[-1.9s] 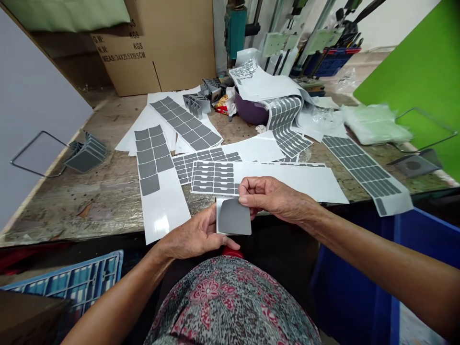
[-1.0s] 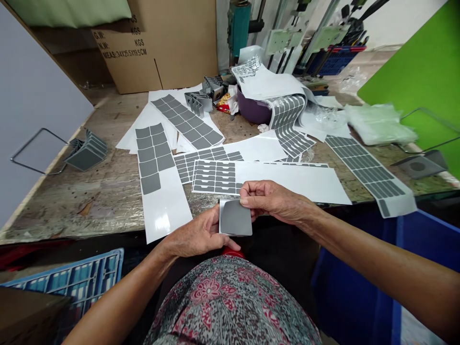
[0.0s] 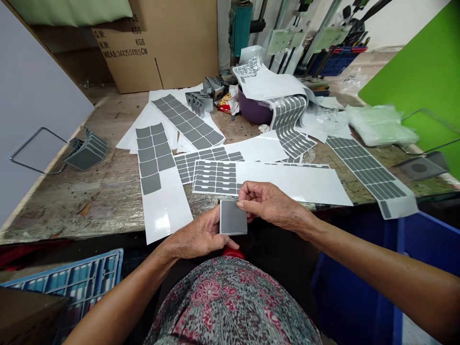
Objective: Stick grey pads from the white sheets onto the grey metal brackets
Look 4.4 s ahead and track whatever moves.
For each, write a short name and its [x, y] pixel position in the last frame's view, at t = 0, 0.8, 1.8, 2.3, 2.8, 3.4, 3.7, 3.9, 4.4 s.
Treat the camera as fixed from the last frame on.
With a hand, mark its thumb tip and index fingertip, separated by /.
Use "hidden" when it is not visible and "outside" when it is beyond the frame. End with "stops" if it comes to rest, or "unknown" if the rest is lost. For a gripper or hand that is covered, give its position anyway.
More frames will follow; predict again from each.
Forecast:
grey metal bracket: [233, 218] [223, 220] [222, 216] [170, 205] [98, 195] [66, 188] [77, 163] hidden hidden
square grey pad: [234, 218] [223, 220] [222, 216] [170, 205] [98, 195] [66, 188] [77, 163] hidden hidden
left hand: [240, 245]/[246, 219] [218, 201]/[228, 219] [234, 235]/[231, 216] [172, 206]/[174, 199] [101, 197]/[72, 185] [65, 184]/[54, 186] [78, 163]/[40, 154] [87, 156]/[31, 146] [243, 187]/[249, 184]
right hand: [235, 204]/[243, 204] [243, 194]/[242, 204] [227, 225]/[228, 201] [225, 213]/[218, 217] [211, 224]/[207, 232] [209, 225]/[207, 235] [207, 225]/[205, 236] [211, 228]/[208, 238] [260, 189]/[255, 188]

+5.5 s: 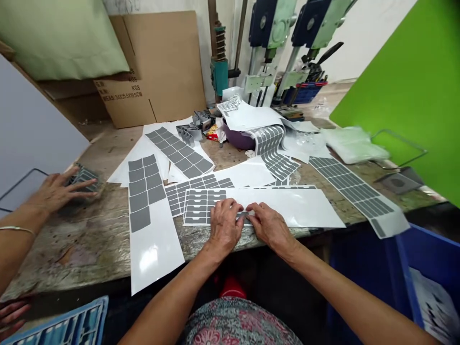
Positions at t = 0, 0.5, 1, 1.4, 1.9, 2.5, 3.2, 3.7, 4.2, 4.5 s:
grey metal bracket: hidden hidden hidden hidden hidden [190, 132] [251, 238] [230, 264] [242, 271] [245, 274]
notched grey pad: [244, 214] [245, 215] [241, 214] [242, 217] [265, 208] [266, 210] [249, 199] [244, 208] [242, 254] [241, 254]
left hand: [240, 217]/[243, 211] [242, 218]/[243, 210] [242, 218]/[242, 210] [242, 219]/[241, 207] [221, 183]/[223, 178] [196, 132]/[192, 132] [232, 242]/[235, 254] [229, 247]/[236, 244] [247, 265]/[244, 247] [246, 261]/[246, 250]
right hand: [251, 215]/[246, 211] [252, 216]/[246, 212] [248, 212]/[246, 216] [250, 216]/[247, 219] [279, 202]/[276, 205] [281, 200]/[278, 204] [257, 224]/[262, 199] [259, 233]/[260, 224] [260, 252]/[264, 263] [260, 255]/[263, 265]

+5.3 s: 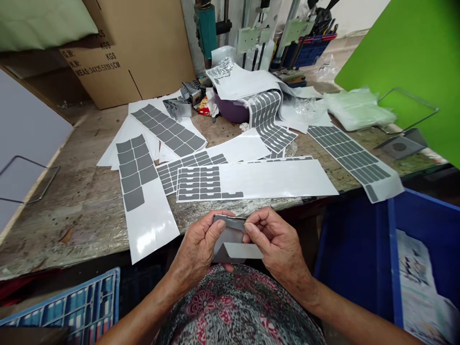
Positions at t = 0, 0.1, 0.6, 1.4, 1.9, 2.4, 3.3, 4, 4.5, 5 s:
grey metal bracket: [232, 240] [232, 239] [229, 238] [230, 237] [230, 236] [228, 236] [226, 235] [223, 237] stops
notched grey pad: [231, 222] [230, 222] [229, 220] [228, 222] [227, 221] [227, 221] [225, 218] [220, 220] stops
left hand: [227, 220]/[232, 213] [227, 220]/[232, 213] [224, 218]/[231, 212] [230, 223]/[231, 216] [226, 220]/[232, 215] [224, 217]/[231, 214] [219, 212]/[227, 211] [225, 219]/[225, 219] [227, 220]/[227, 221] [230, 222]/[228, 223]
right hand: [246, 222]/[249, 231] [246, 222]/[249, 231] [243, 222]/[246, 229] [244, 220]/[247, 227] [244, 220]/[247, 227] [242, 219]/[245, 226] [239, 218]/[238, 224] [236, 220]/[237, 226] [236, 226]/[239, 215] [239, 229]/[242, 222]

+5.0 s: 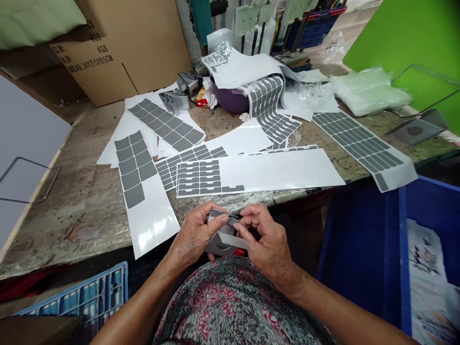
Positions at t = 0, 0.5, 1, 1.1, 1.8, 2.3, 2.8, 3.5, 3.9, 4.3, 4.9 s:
right hand: [239, 223]/[242, 216] [238, 222]/[241, 214] [238, 220]/[240, 213] [238, 220]/[240, 212] [236, 221]/[235, 227] [239, 213]/[236, 226] [239, 220]/[237, 229] [238, 219]/[233, 216] [237, 221]/[232, 219] [237, 216]/[239, 221] [237, 219]/[240, 226]

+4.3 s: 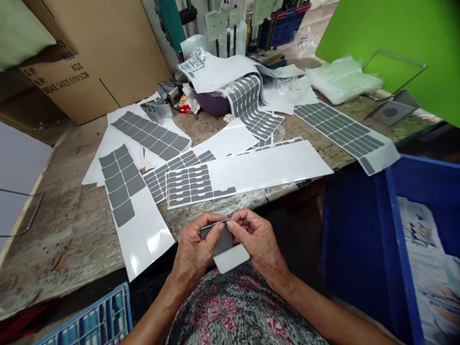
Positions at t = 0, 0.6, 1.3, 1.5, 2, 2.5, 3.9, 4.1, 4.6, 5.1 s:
grey metal bracket: [226, 246] [220, 245] [221, 248] [221, 248] [217, 250] [218, 257] [216, 262] [219, 265] [236, 296] [204, 236]
notched grey pad: [213, 228] [213, 226] [211, 229] [211, 229] [210, 230] [215, 237] [215, 240] [217, 244] hidden hidden
left hand: [223, 224]/[226, 224] [227, 224]/[225, 223] [225, 226]/[224, 228] [225, 226]/[224, 228] [219, 228]/[219, 231] [211, 235]/[214, 229] [214, 240]/[218, 245] [210, 242]/[220, 252] [210, 275]/[235, 266] [179, 242]/[209, 224]
right hand: [229, 222]/[232, 227] [229, 225]/[234, 232] [228, 226]/[235, 235] [227, 225]/[234, 234] [225, 230]/[228, 225] [228, 237]/[231, 238] [227, 239]/[231, 248] [227, 240]/[230, 249] [213, 261]/[210, 269] [238, 165]/[233, 167]

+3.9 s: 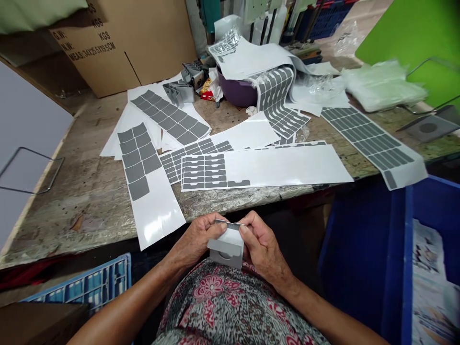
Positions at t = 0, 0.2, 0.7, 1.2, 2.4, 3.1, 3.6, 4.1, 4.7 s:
grey metal bracket: [227, 244] [231, 247] [247, 276] [226, 217] [224, 162] [224, 162] [224, 161] [220, 164] [231, 213]
rectangular grey pad: hidden hidden hidden hidden hidden hidden [246, 145] [246, 118] [230, 198]
left hand: [228, 224]/[229, 231] [224, 226]/[232, 237] [226, 254]/[246, 251] [205, 218]/[228, 208] [212, 159]/[211, 154] [212, 159]/[212, 154] [213, 158]/[217, 155] [212, 155]/[215, 152] [223, 204]/[234, 199]
right hand: [240, 225]/[242, 234] [242, 227]/[241, 236] [227, 243]/[223, 249] [258, 158]/[252, 159] [251, 150]/[248, 150] [253, 150]/[248, 148] [249, 145]/[245, 147] [258, 118]/[257, 122] [244, 192]/[248, 192]

